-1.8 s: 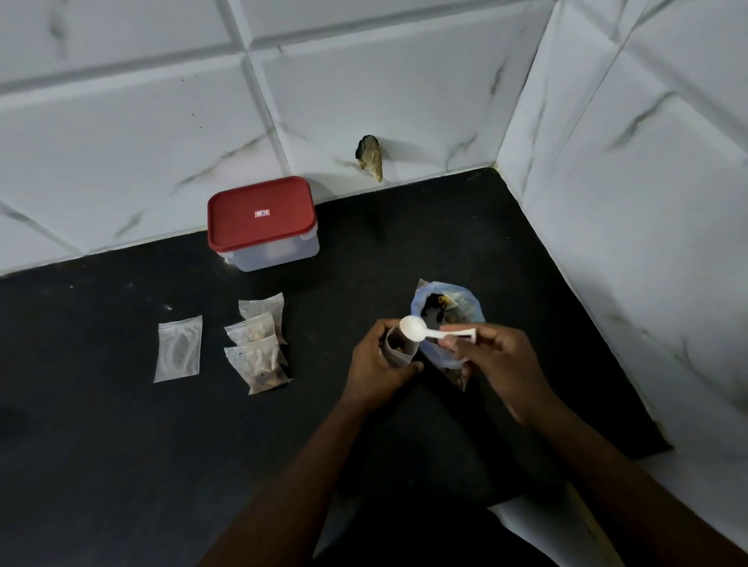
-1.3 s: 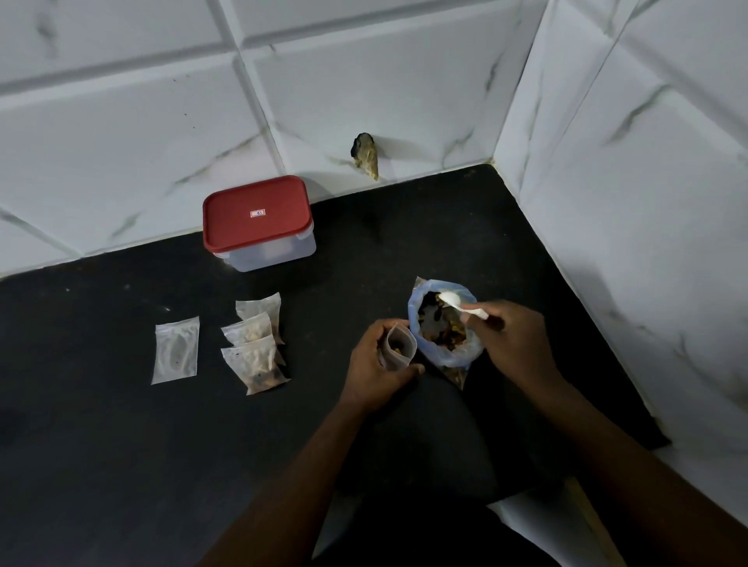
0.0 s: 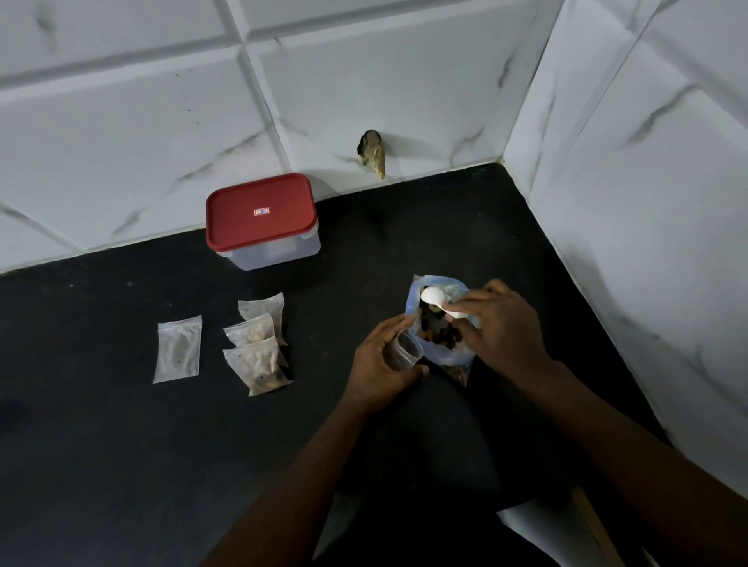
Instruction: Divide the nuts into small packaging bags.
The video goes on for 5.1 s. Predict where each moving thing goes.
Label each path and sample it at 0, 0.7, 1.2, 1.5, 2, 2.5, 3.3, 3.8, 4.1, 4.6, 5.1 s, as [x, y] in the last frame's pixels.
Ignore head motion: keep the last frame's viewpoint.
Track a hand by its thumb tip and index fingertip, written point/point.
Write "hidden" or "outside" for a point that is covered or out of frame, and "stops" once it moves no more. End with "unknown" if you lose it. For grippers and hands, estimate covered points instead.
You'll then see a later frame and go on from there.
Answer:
white plastic measuring scoop: [444, 304] [447, 307] [432, 308] [443, 301] [450, 297] [438, 317] [452, 320] [460, 309] [449, 306] [415, 345] [405, 354]
small clear zip bag: [403, 350] [400, 349] [397, 346] [397, 347] [394, 348] [396, 357] [407, 362] [404, 360] [396, 353] [395, 354] [391, 359]
left hand: [423, 368]/[413, 318] [422, 367]/[408, 315] [419, 364]/[405, 313] [420, 366]/[404, 312] [418, 366]/[400, 316] [418, 376]/[401, 338] [427, 383]/[418, 334] [425, 379]/[413, 337] [423, 371]/[405, 330] [420, 371]/[401, 328] [413, 375]/[398, 335]
right hand: [458, 320]/[450, 305] [459, 323]/[451, 308] [446, 317]/[443, 314] [456, 315]/[449, 301] [459, 302]/[464, 296] [446, 320]/[436, 314] [460, 317]/[452, 321] [480, 309]/[463, 312] [470, 306]/[455, 307] [432, 344]/[421, 340] [435, 364]/[419, 346]

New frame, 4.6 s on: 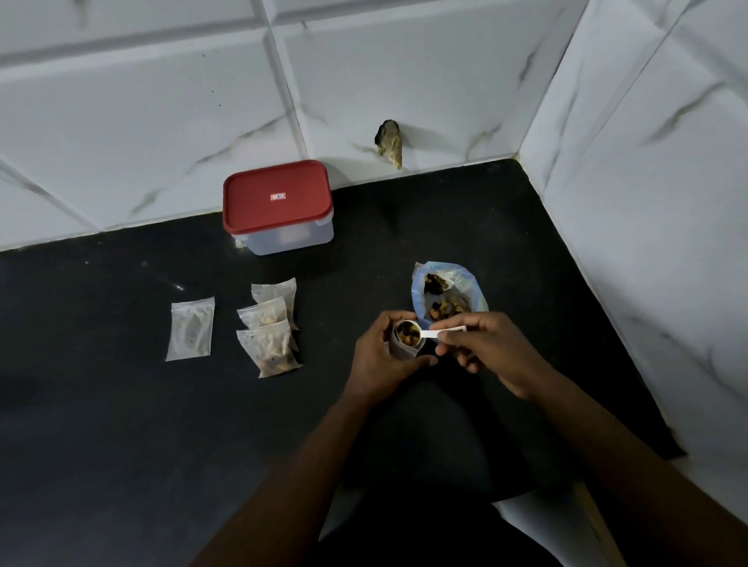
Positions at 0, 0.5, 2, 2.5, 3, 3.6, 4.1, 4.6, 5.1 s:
white plastic measuring scoop: [427, 333] [416, 342] [426, 340] [423, 346] [436, 335] [472, 283] [459, 297] [461, 299] [454, 305]
right hand: [444, 333]/[433, 329] [446, 353]/[431, 335] [447, 350]/[439, 332] [454, 361]/[443, 345] [461, 352]/[457, 334] [483, 282]/[482, 262] [468, 282]/[464, 264] [466, 287]/[466, 275] [470, 293]/[469, 286]

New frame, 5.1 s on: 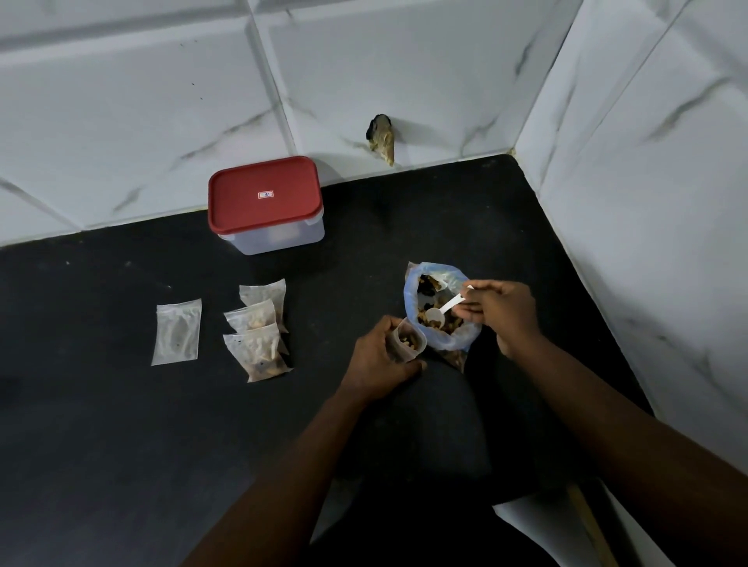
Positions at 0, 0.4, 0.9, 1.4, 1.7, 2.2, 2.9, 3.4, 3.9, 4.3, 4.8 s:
white plastic measuring scoop: [448, 306] [444, 306] [438, 294] [451, 286] [429, 298] [406, 334] [436, 319] [451, 291] [436, 305] [441, 298] [428, 316]
left hand: [422, 365]/[411, 328] [420, 365]/[409, 327] [419, 368]/[407, 312] [417, 355]/[406, 321] [421, 351]/[405, 317] [416, 356]/[402, 320] [410, 359]/[399, 323] stops
right hand: [464, 294]/[463, 286] [460, 291]/[461, 284] [456, 285]/[458, 277] [478, 278]/[478, 272] [456, 283]/[455, 275] [416, 337]/[408, 322] [470, 328]/[471, 315] [457, 292]/[461, 280] [448, 302]/[452, 293] [466, 296]/[468, 292] [457, 312]/[455, 299]

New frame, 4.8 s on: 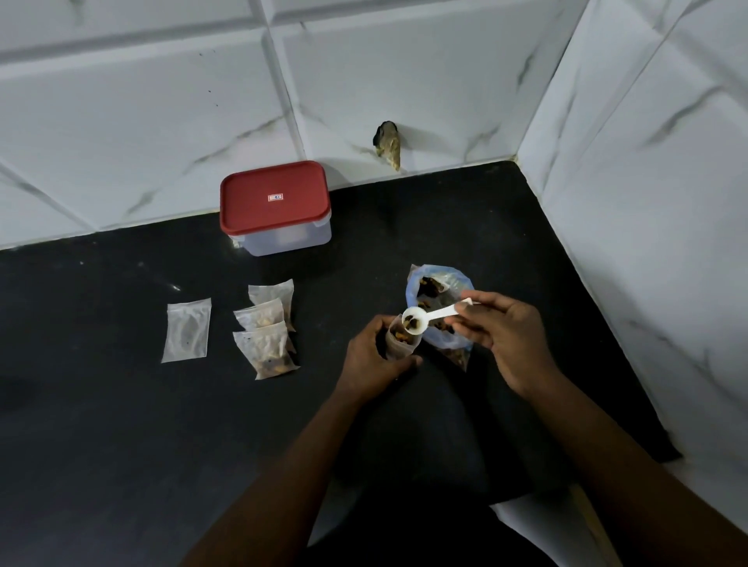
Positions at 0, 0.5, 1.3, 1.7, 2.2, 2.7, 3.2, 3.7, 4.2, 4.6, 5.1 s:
white plastic measuring scoop: [432, 316] [433, 329] [442, 314] [451, 317] stops
small clear zip bag: [401, 340] [399, 340] [391, 345] [381, 350] [344, 363] [281, 394] [267, 393] [268, 376] stops
left hand: [416, 361]/[405, 325] [414, 361]/[403, 326] [406, 366]/[396, 332] [392, 366]/[388, 339] [328, 363]/[328, 343] [269, 390]/[271, 387] [244, 398]/[247, 391] [242, 372]/[243, 370] [233, 361]/[233, 359] [188, 342]/[189, 338] [198, 333]/[163, 321]
right hand: [461, 310]/[459, 298] [455, 345]/[452, 331] [448, 324]/[452, 307] [373, 366]/[392, 343] [347, 355]/[345, 335] [293, 381]/[290, 372] [269, 393]/[261, 369] [268, 368]/[270, 343] [274, 349]/[277, 336] [218, 336]/[211, 328] [193, 314]/[188, 295]

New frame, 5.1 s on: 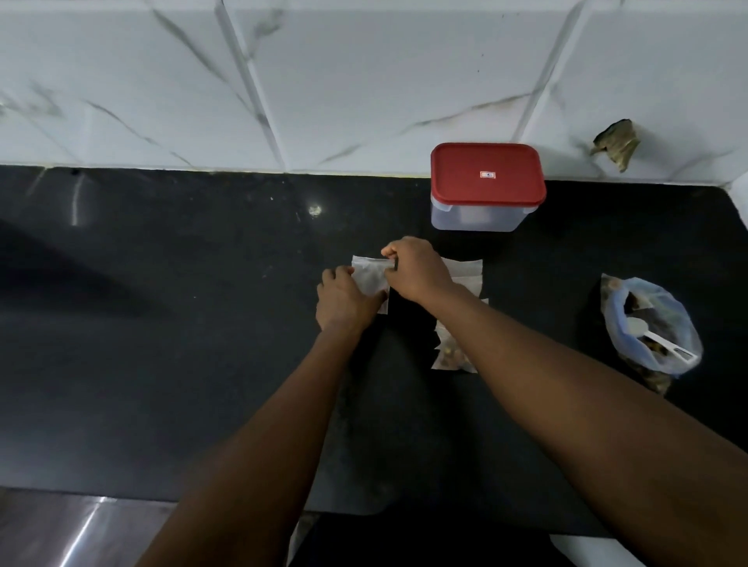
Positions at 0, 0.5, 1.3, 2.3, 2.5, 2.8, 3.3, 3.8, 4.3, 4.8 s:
white plastic measuring scoop: [657, 338] [657, 338] [657, 338] [657, 338] [657, 338] [657, 338] [673, 314] [643, 307] [634, 310] [644, 302]
small clear zip bag: [372, 281] [369, 281] [553, 281] [684, 330] [678, 333] [640, 312] [616, 320] [612, 316] [601, 312] [601, 310]
left hand: [387, 291]/[349, 271] [387, 287]/[350, 265] [582, 304]/[556, 257] [708, 355]/[716, 317] [729, 361]/[707, 314] [669, 335]/[657, 293] [642, 342]/[633, 301] [645, 337]/[625, 297] [620, 326]/[621, 294] [622, 325]/[621, 294]
right hand: [389, 271]/[384, 252] [376, 267]/[374, 269] [577, 266]/[567, 271] [706, 327]/[711, 318] [697, 326]/[708, 319] [686, 328]/[683, 324] [685, 323]/[688, 318] [655, 321]/[659, 319] [636, 324]/[646, 326] [644, 323]/[649, 320]

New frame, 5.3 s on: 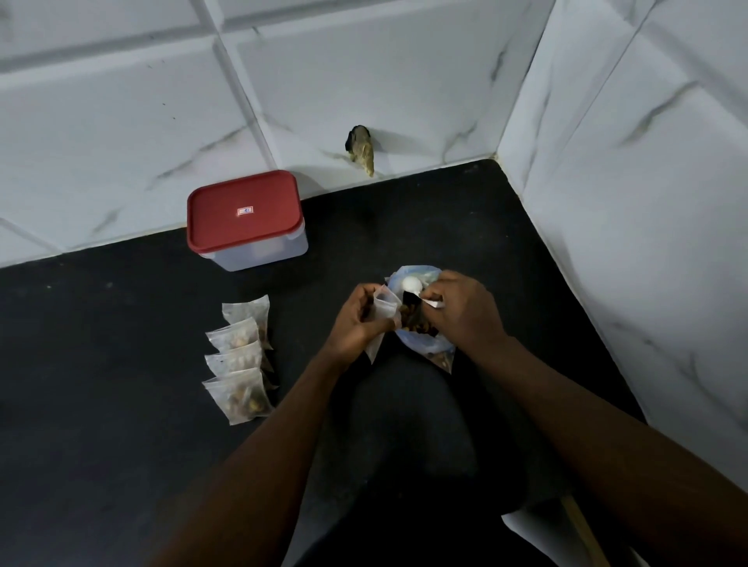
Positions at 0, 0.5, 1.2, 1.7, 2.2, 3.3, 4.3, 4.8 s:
white plastic measuring scoop: [420, 292] [423, 303] [417, 297] [436, 297] [439, 299] [428, 309] [399, 331] [394, 337]
small clear zip bag: [381, 314] [381, 315] [381, 315] [381, 316] [378, 339] [391, 337] [380, 333] [379, 336]
left hand: [399, 320]/[392, 293] [397, 319]/[390, 292] [396, 321]/[390, 294] [401, 320]/[391, 293] [393, 343]/[385, 315] [402, 339]/[400, 312] [400, 348]/[386, 305] [394, 349]/[385, 307]
right hand: [426, 303]/[428, 303] [418, 312]/[429, 309] [408, 321]/[423, 280] [445, 305]/[441, 296] [448, 303]/[442, 293] [444, 300]/[435, 301] [407, 333]/[405, 321] [413, 336]/[409, 325]

